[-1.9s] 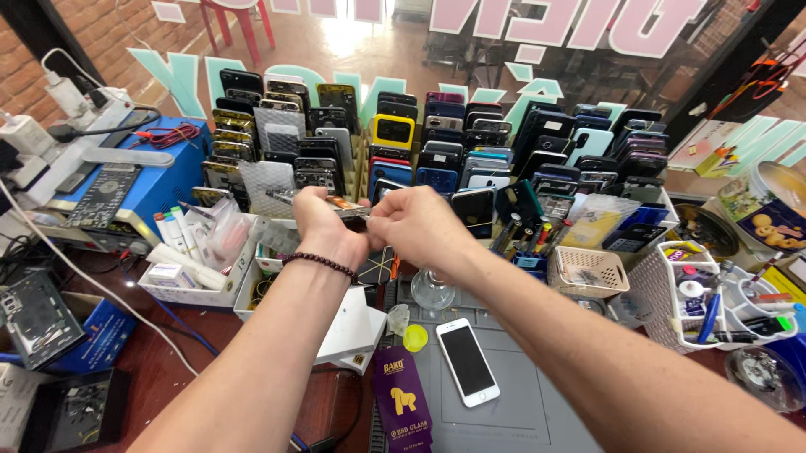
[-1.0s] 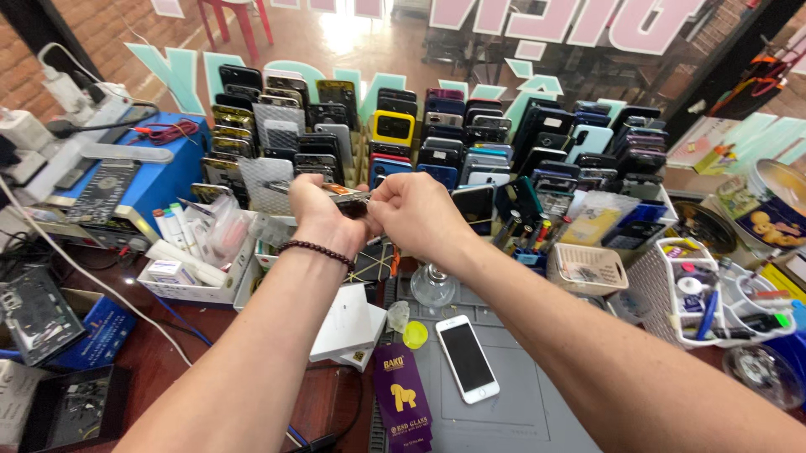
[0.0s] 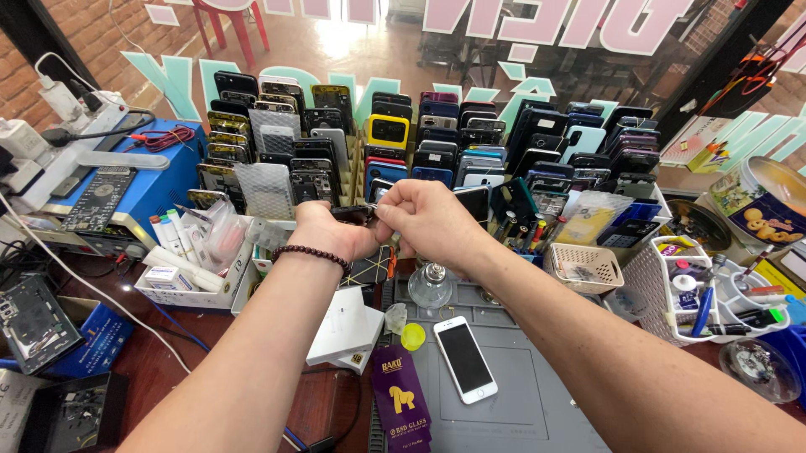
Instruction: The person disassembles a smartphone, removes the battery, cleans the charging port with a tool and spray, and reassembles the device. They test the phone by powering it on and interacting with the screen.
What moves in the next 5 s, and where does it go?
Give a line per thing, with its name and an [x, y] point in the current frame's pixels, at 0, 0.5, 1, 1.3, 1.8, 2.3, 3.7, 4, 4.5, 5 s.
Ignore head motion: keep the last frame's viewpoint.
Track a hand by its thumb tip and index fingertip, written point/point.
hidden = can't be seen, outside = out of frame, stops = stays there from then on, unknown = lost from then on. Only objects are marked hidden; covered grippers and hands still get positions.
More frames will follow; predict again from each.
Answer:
black smartphone with back cover removed: [351, 214] [349, 216] [354, 221] [356, 221] [356, 219] [354, 219] [732, 380] outside outside outside
left hand: [330, 192]/[360, 180] [326, 190]/[360, 180] [329, 201]/[370, 193] [333, 200]/[373, 191] [335, 199]/[373, 190] [338, 194]/[373, 185] [723, 348]/[740, 367] [799, 352]/outside outside outside
right hand: [380, 211]/[380, 219] [377, 215]/[378, 220] [386, 212]/[376, 211] [389, 213]/[377, 212] [387, 224]/[376, 215] [385, 221]/[377, 217] [758, 408]/[748, 419] outside outside outside

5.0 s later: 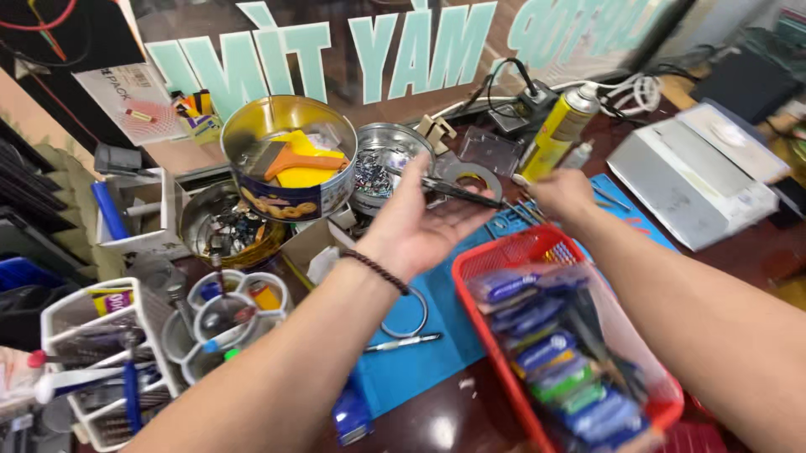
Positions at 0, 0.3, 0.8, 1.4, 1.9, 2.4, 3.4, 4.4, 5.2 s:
black smartphone with back cover removed: [461, 193] [473, 194] [444, 198] [507, 142] [509, 132] [504, 113] [491, 121] [475, 136] [491, 136]
white toothbrush: [529, 193] [531, 197] [540, 168] [568, 97] [543, 92] [538, 92] [602, 40] [606, 76] [557, 79]
left hand: [424, 156]/[468, 179] [431, 163]/[479, 186] [403, 164]/[451, 183] [483, 121]/[517, 122] [485, 118]/[514, 110] [490, 104]/[510, 85] [462, 102]/[490, 83] [466, 123]/[479, 99] [473, 125]/[491, 102]
right hand: [523, 186]/[535, 195] [537, 206]/[542, 208] [537, 183]/[543, 164] [580, 106]/[573, 81] [569, 110]/[543, 91] [562, 104]/[539, 92] [604, 91]/[596, 48] [614, 89]/[607, 34] [570, 91]/[557, 70]

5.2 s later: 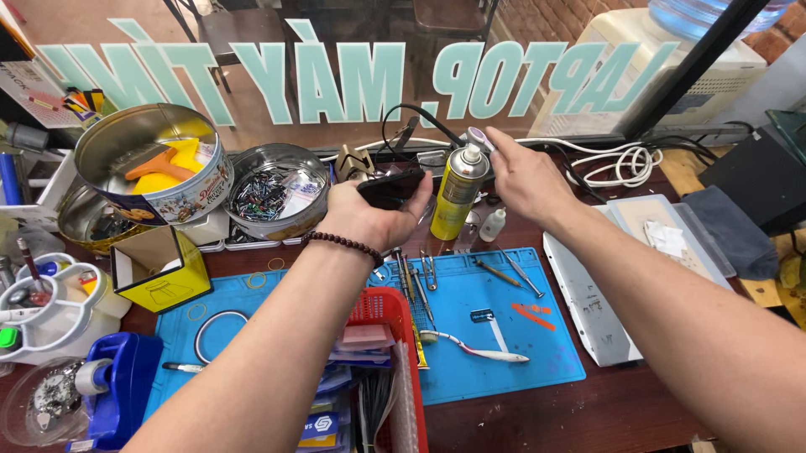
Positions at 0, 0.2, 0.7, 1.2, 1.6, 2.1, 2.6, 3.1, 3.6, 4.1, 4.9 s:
black smartphone with back cover removed: [390, 187] [398, 184] [395, 183] [381, 178] [377, 183] [377, 190] [371, 194] [373, 188] [378, 192] [389, 178] [388, 174]
white toothbrush: [482, 141] [471, 151] [469, 147] [362, 163] [424, 126] [390, 150] [388, 179] [494, 154] [487, 170] [481, 150] [470, 151]
left hand: [373, 172]/[395, 152] [382, 172]/[406, 153] [381, 173]/[406, 157] [366, 158]/[383, 151] [358, 168]/[375, 149] [362, 175]/[383, 153] [359, 179]/[380, 163] [358, 181]/[383, 161] [354, 184]/[385, 163] [350, 167]/[401, 159] [363, 159]/[404, 149]
right hand: [491, 156]/[487, 131] [485, 168]/[476, 149] [482, 162]/[475, 134] [424, 190]/[392, 134] [438, 166]/[411, 112] [432, 184]/[398, 135] [425, 185]/[400, 141] [499, 175]/[494, 139] [494, 188]/[490, 152] [493, 166]/[489, 138] [491, 171]/[478, 145]

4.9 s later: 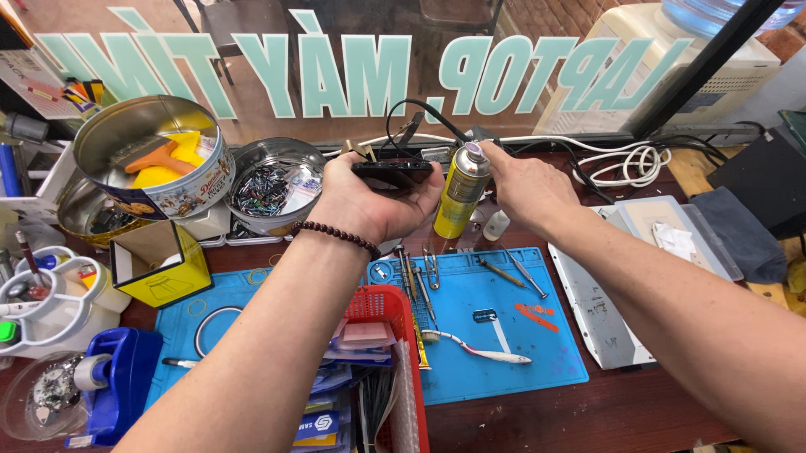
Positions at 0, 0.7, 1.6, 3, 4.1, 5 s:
black smartphone with back cover removed: [392, 172] [336, 211] [194, 284] [152, 248] outside outside
white toothbrush: [475, 150] [384, 177] [230, 303] [158, 257] [74, 320] [74, 320]
left hand: [366, 157]/[408, 147] [313, 194]/[337, 178] [178, 272]/[195, 265] [137, 241]/[155, 229] outside outside
right hand: [496, 170]/[483, 144] [390, 196]/[370, 153] [223, 291]/[222, 279] [143, 253]/[152, 251] [16, 285]/[38, 292] outside

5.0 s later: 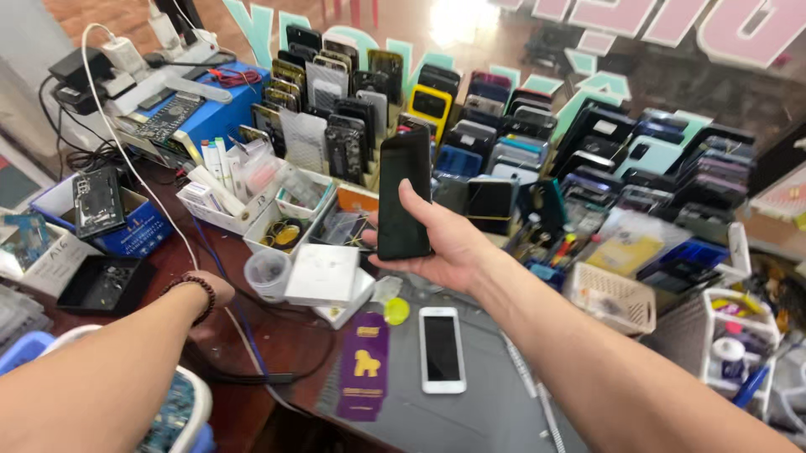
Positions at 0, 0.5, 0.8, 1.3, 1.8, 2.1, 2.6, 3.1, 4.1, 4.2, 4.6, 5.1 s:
black smartphone with back cover removed: [404, 195] [345, 179] [332, 163] [303, 133] [325, 136] [321, 137] [315, 147] [310, 146] [301, 111] [299, 117] [292, 110] [189, 171]
black multi-head charging cable: [258, 376] [258, 376] [215, 284] [136, 221] [169, 223] [180, 225] [183, 221] [173, 221] [168, 229] [170, 230] [164, 241] [136, 296]
left hand: [234, 291]/[214, 297] [214, 320]/[197, 324] [216, 274]/[205, 277] [233, 178]/[240, 173] [253, 179]/[264, 192] [262, 180]/[277, 186] [271, 168]/[290, 164] [269, 163]/[286, 162] [273, 173]/[278, 179] [275, 174]/[278, 177] [273, 172]/[280, 179] [191, 211]/[203, 205]
right hand: [408, 183]/[383, 204] [343, 164]/[318, 190] [330, 146]/[301, 174] [313, 102]/[288, 114] [336, 107]/[310, 118] [331, 104]/[307, 118] [335, 115]/[305, 127] [327, 115]/[293, 126] [294, 105]/[271, 114] [293, 111]/[269, 120] [284, 99]/[257, 116] [181, 149]/[168, 190]

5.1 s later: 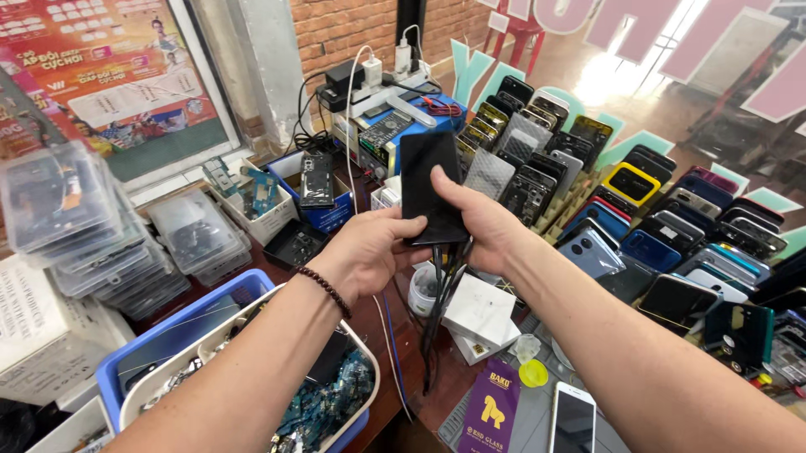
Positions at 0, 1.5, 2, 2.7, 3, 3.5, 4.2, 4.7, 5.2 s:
black smartphone with back cover removed: [432, 187] [281, 212] [264, 210] [274, 224] [282, 222] [313, 226] [305, 230] [275, 230] [291, 237]
black multi-head charging cable: [440, 292] [283, 309] [165, 353] stops
left hand: [420, 219]/[425, 216] [265, 202]/[288, 202] [230, 169]/[295, 179] [256, 174]/[294, 187] [263, 176]/[302, 192] [292, 201]/[318, 205] [290, 192]/[311, 196] [253, 196]/[295, 195] [268, 198]/[311, 205]
right hand: [439, 170]/[410, 197] [326, 251]/[327, 262] [263, 217]/[268, 211] [285, 215]/[290, 225] [288, 207]/[295, 220] [330, 219]/[333, 208] [322, 223]/[329, 219] [279, 212]/[281, 224] [302, 215]/[308, 223]

